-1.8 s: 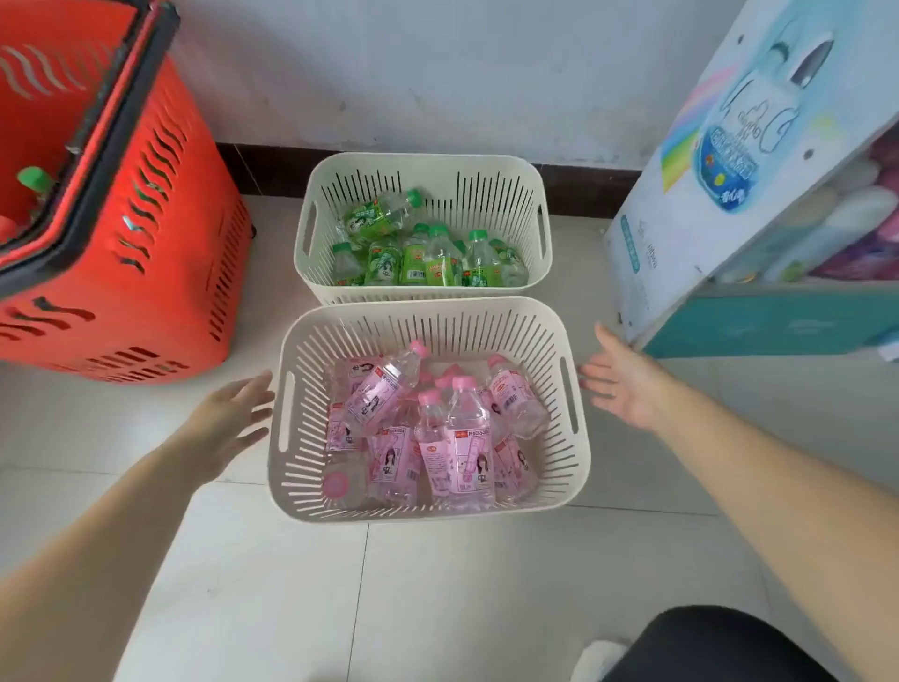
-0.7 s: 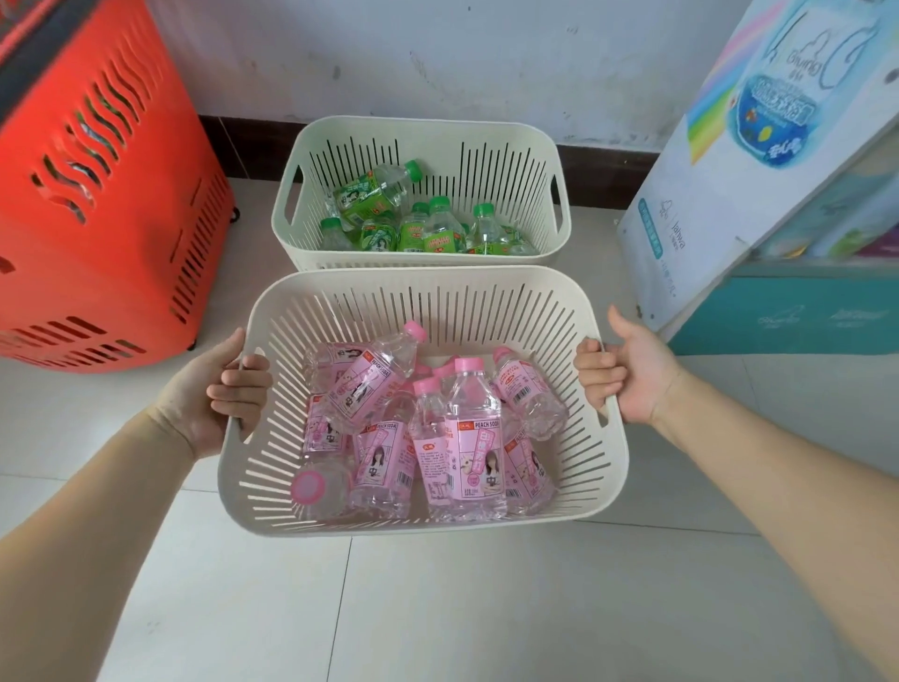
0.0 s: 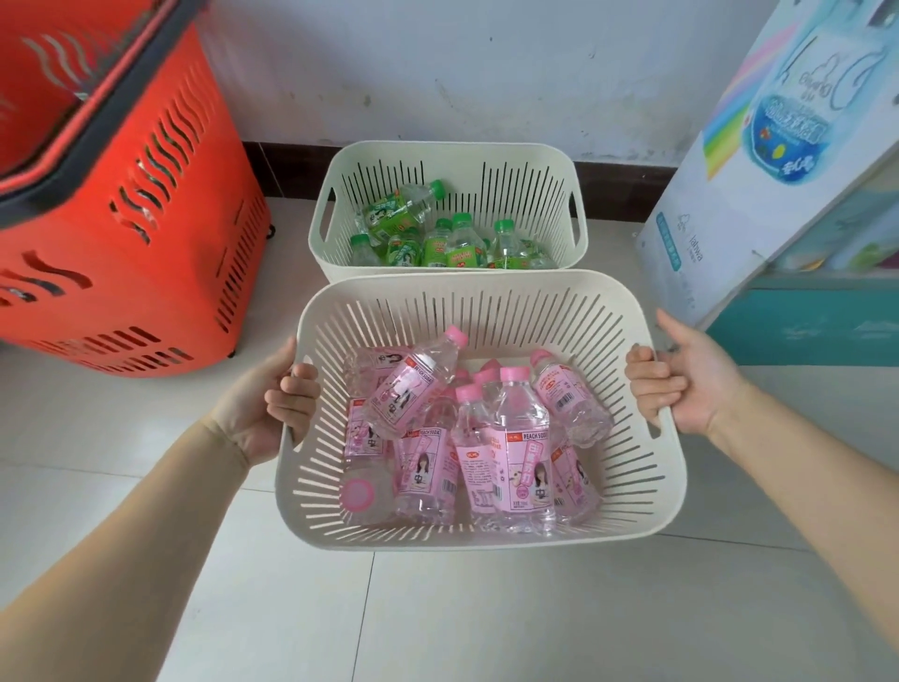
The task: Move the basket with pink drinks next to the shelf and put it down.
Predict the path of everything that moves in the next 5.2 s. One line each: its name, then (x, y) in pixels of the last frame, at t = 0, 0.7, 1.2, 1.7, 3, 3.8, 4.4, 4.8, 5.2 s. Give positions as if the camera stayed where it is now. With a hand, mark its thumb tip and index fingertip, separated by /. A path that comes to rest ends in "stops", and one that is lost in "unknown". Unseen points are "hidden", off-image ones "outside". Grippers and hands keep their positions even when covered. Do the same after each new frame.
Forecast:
white slotted basket of pink drinks: (478, 412) (563, 268) hidden hidden hidden hidden hidden hidden hidden
left hand: (318, 343)/(334, 375) (258, 86)/(244, 65) unknown
right hand: (653, 310)/(650, 355) outside unknown

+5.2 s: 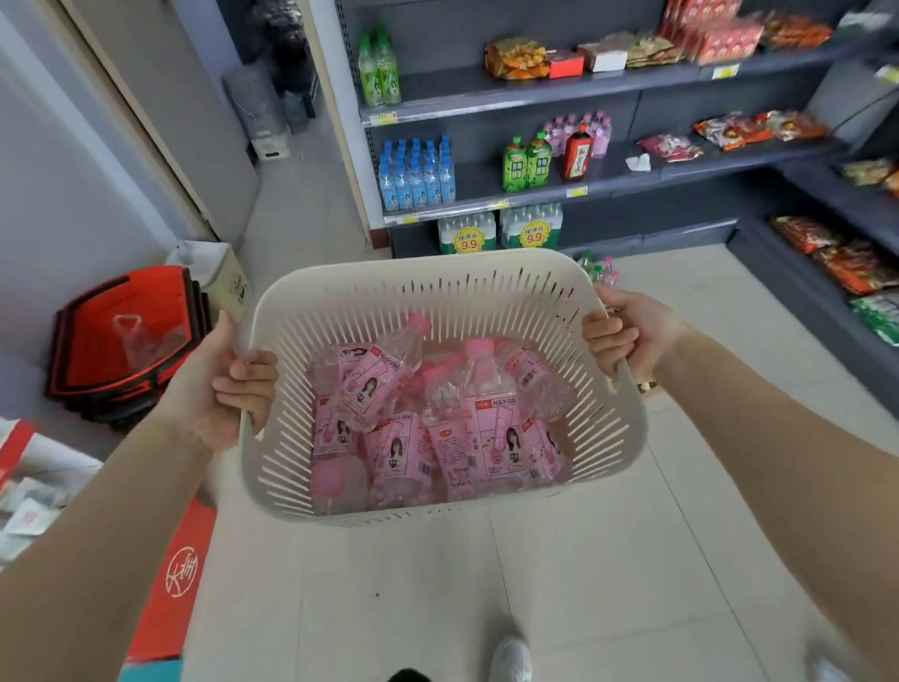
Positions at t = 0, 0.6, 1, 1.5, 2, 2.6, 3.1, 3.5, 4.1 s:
white slotted basket of pink drinks: (440, 388) (478, 285) (468, 223) (480, 210) (473, 228) (459, 291) (446, 305) (435, 301) (433, 301)
left hand: (252, 309)/(284, 357) (370, 214)/(381, 227) (387, 153)/(397, 162) (414, 154)/(428, 155) (413, 189)/(431, 187) (404, 258)/(413, 269) (401, 274)/(407, 287) (391, 272)/(397, 285) (395, 282)/(399, 293)
right hand: (585, 283)/(606, 317) (587, 205)/(591, 218) (564, 162)/(566, 173) (548, 149)/(554, 154) (528, 172)/(531, 175) (499, 252)/(500, 258) (485, 269)/(485, 275) (472, 268)/(472, 273) (471, 268)/(468, 278)

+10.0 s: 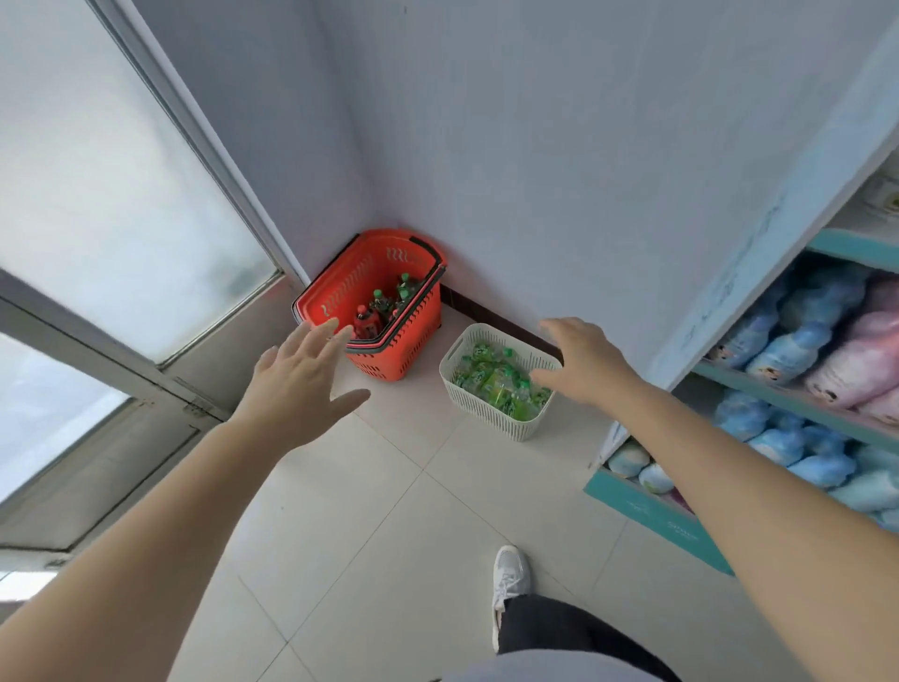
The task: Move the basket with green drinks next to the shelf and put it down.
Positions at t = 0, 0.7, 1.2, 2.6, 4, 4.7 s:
white slotted basket of green drinks: (500, 378) (500, 378) (500, 378) (496, 377) (493, 379) (492, 352)
left hand: (370, 384)/(348, 316) (425, 249)/(437, 217) (448, 316)/(460, 297) (469, 344)/(463, 348) (455, 329)/(460, 345) (446, 282)/(450, 308)
right hand: (532, 370)/(540, 316) (527, 271)/(551, 236) (533, 348)/(546, 322) (536, 385)/(540, 387) (575, 395)/(547, 398) (592, 370)/(556, 372)

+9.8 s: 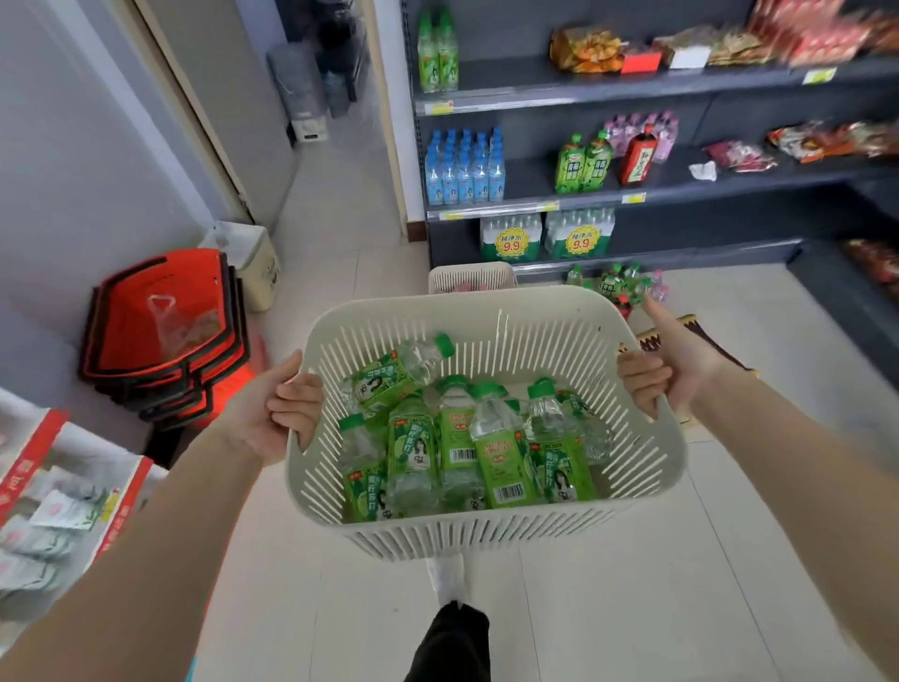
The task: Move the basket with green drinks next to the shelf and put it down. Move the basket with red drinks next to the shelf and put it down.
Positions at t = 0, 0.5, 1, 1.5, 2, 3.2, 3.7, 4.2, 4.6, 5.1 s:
white slotted basket of green drinks: (483, 419) (462, 212) (487, 206) (479, 287) (474, 324) stops
left hand: (322, 356)/(328, 386) (366, 207)/(374, 215) (409, 217)/(419, 216) (425, 289)/(433, 293) (428, 322)/(436, 327) (426, 304)/(430, 312) (431, 228)/(431, 232) (379, 129)/(370, 130) (305, 186)/(282, 183) (234, 418)/(179, 433)
right hand: (648, 292)/(652, 356) (591, 187)/(584, 223) (563, 193)/(565, 216) (535, 269)/(536, 287) (525, 303)/(523, 320) (514, 301)/(511, 310) (495, 207)/(499, 218) (454, 109)/(455, 109) (387, 141)/(372, 134) (299, 268)/(264, 264)

